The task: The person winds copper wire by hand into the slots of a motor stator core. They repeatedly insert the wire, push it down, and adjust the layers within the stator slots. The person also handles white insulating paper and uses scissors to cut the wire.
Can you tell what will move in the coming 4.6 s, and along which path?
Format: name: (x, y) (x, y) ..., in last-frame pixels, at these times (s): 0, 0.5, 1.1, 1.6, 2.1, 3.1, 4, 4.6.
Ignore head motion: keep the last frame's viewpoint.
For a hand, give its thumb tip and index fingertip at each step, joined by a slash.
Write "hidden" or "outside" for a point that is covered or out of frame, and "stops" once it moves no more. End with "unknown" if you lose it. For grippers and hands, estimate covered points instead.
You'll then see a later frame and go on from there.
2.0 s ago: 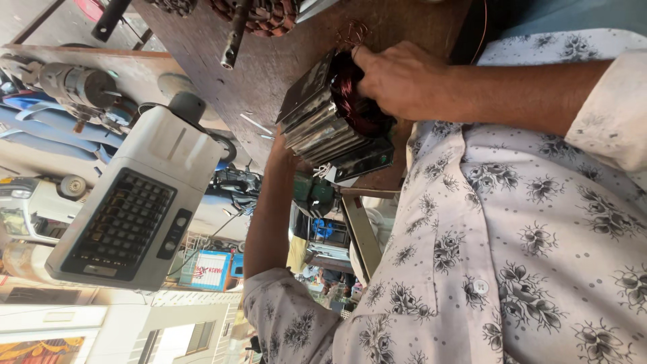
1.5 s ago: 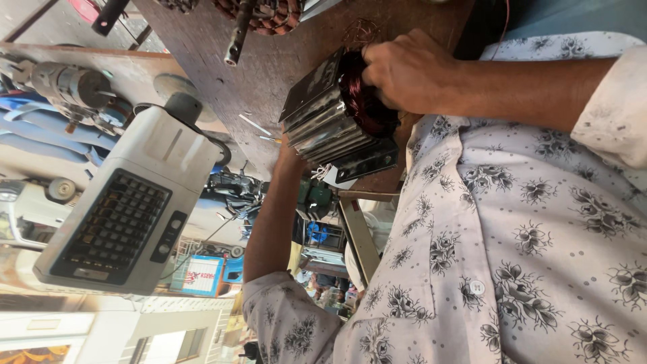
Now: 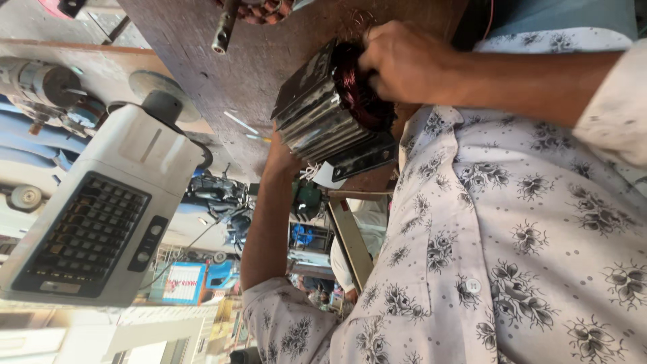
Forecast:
black finned motor stator with copper windings: (335, 106) (330, 111) (328, 114) (327, 115) (329, 116) (329, 117) (314, 168) (314, 168)
white insulating paper strip: hidden hidden hidden hidden hidden hidden (343, 94) (330, 129)
right hand: (381, 82)/(368, 69) (376, 97)/(366, 86) (370, 95)/(365, 103) (353, 98)/(358, 105) (374, 95)/(359, 89) (371, 78)/(366, 67) (407, 46)/(401, 39) (376, 145)/(370, 132)

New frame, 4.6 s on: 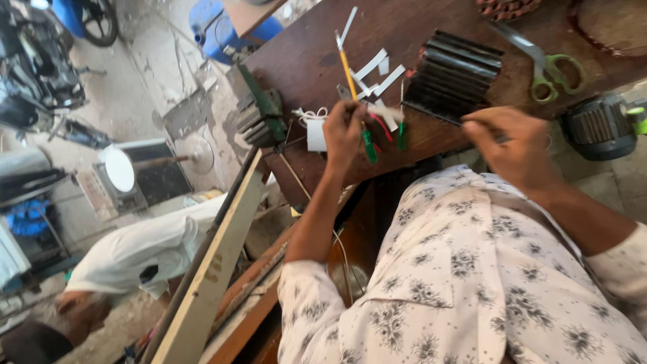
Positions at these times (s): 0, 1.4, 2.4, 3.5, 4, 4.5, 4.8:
black finned motor stator with copper windings: (453, 77) (453, 77) (386, 104) (362, 106) (356, 106) (351, 110) (352, 111)
white insulating paper strip: (385, 110) (440, 135) (425, 115) hidden hidden hidden hidden
flat dark wire-pushing stick: (483, 127) hidden hidden hidden (405, 120) (397, 123) (403, 124)
left hand: (365, 109)/(365, 107) (435, 137)/(438, 128) (337, 85)/(340, 85) (344, 84)/(349, 87) (343, 84)/(349, 87) (336, 86)/(342, 91) (339, 88)/(344, 90)
right hand: (470, 124)/(468, 117) (455, 147)/(464, 129) (433, 124)/(435, 117) (402, 125)/(408, 121) (408, 130)/(408, 114) (405, 136)/(399, 123) (404, 135)/(401, 119)

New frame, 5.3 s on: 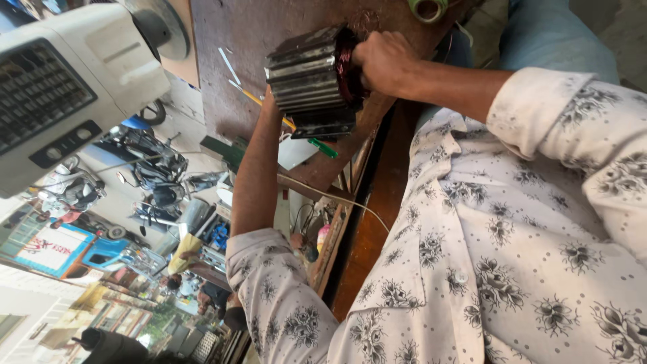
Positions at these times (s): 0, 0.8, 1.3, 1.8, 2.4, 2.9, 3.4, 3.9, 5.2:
black finned motor stator with copper windings: (313, 81) (307, 90) (306, 83) (339, 35) (357, 21) outside outside outside (323, 26)
left hand: (292, 63)/(302, 59) (278, 85)/(286, 82) (272, 70)/(280, 70) (295, 14)/(299, 15) (385, 85)/(320, 78) (353, 68)/(349, 43) (352, 65)/(346, 44) (343, 71)/(349, 65) (310, 70)/(284, 71)
right hand: (372, 75)/(362, 63) (354, 72)/(361, 64) (349, 66)/(358, 59) (334, 45)/(357, 28) (401, 26)/outside (401, 103)/(389, 103) (366, 116)/(357, 106) (369, 111)/(367, 91) (403, 44)/(403, 32)

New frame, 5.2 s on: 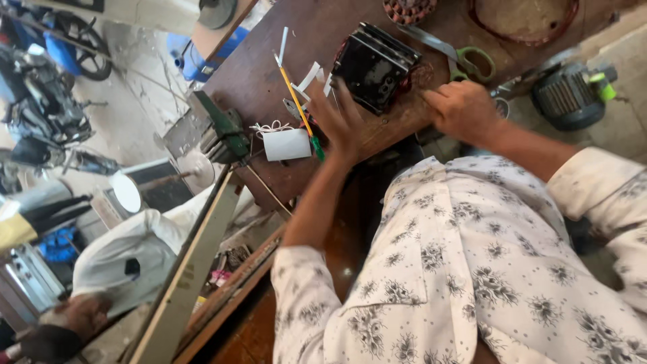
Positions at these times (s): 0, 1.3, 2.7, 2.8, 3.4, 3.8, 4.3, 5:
black finned motor stator with copper windings: (374, 68) (382, 63) (332, 118) (329, 120) (325, 140) (334, 129) stops
left hand: (356, 85)/(339, 73) (427, 104)/(404, 84) (300, 140)/(307, 132) (292, 140)/(300, 135) (255, 150)/(273, 153) (282, 159)/(290, 158) (278, 150)/(287, 146) (275, 139)/(286, 138)
right hand: (422, 109)/(424, 103) (432, 98)/(426, 84) (372, 141)/(360, 133) (367, 136)/(353, 134) (388, 142)/(378, 138) (379, 144)/(367, 134) (371, 138)/(370, 143) (373, 136)/(370, 158)

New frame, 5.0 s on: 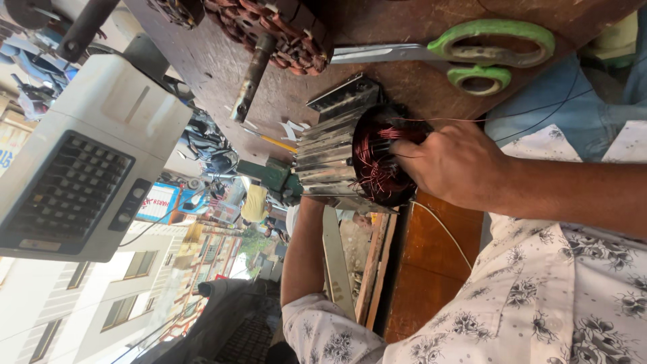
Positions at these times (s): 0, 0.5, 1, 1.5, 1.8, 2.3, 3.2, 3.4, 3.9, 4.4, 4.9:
black finned motor stator with copper windings: (354, 149) (357, 151) (356, 151) (353, 153) (351, 156) (361, 155) (362, 150) (363, 151) (363, 146) (365, 141) (376, 148)
flat dark wire-pushing stick: hidden hidden hidden (380, 153) (376, 155) (388, 152) (391, 149) (392, 151) (399, 153) hidden hidden
left hand: (320, 159)/(330, 140) (326, 161)/(337, 145) (326, 171)/(334, 148) (315, 167)/(332, 151) (312, 168)/(328, 152) (333, 180)/(347, 163) (332, 168)/(345, 149) (332, 176)/(347, 155) (358, 189)/(353, 172) (378, 182)/(386, 170) (377, 176)/(387, 164)
right hand: (404, 154)/(421, 170) (416, 160)/(406, 150) (414, 157)/(411, 155) (413, 157)/(395, 149) (404, 165)/(387, 150) (419, 157)/(420, 155) (412, 167)/(407, 152) (417, 165)/(408, 152) (432, 175)/(418, 166) (452, 175)/(438, 164) (437, 164)/(414, 151)

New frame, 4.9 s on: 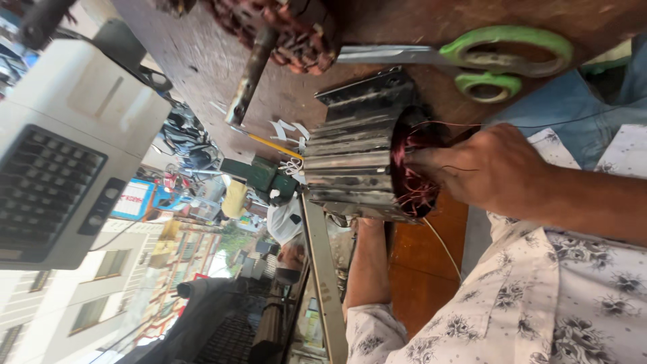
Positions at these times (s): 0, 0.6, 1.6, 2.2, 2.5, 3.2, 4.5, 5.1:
black finned motor stator with copper windings: (368, 152) (355, 157) (363, 148) (342, 188) stops
white insulating paper strip: hidden hidden (332, 141) (346, 119) (342, 141) (349, 239) (394, 242) hidden
flat dark wire-pushing stick: hidden hidden hidden (493, 130) (471, 158) hidden hidden hidden
left hand: (365, 177)/(375, 165) (351, 170)/(366, 159) (398, 125)/(344, 92) (349, 102)/(327, 101) (341, 129)/(337, 131) (366, 204)/(359, 180) (402, 222)/(380, 203) (366, 186)/(356, 184)
right hand: (430, 170)/(408, 156) (423, 164)/(395, 136) (503, 75)/(506, 70) (477, 127)/(473, 111) (451, 160)/(455, 139) (372, 245)/(355, 248) (411, 231)/(395, 239) (459, 170)/(456, 169)

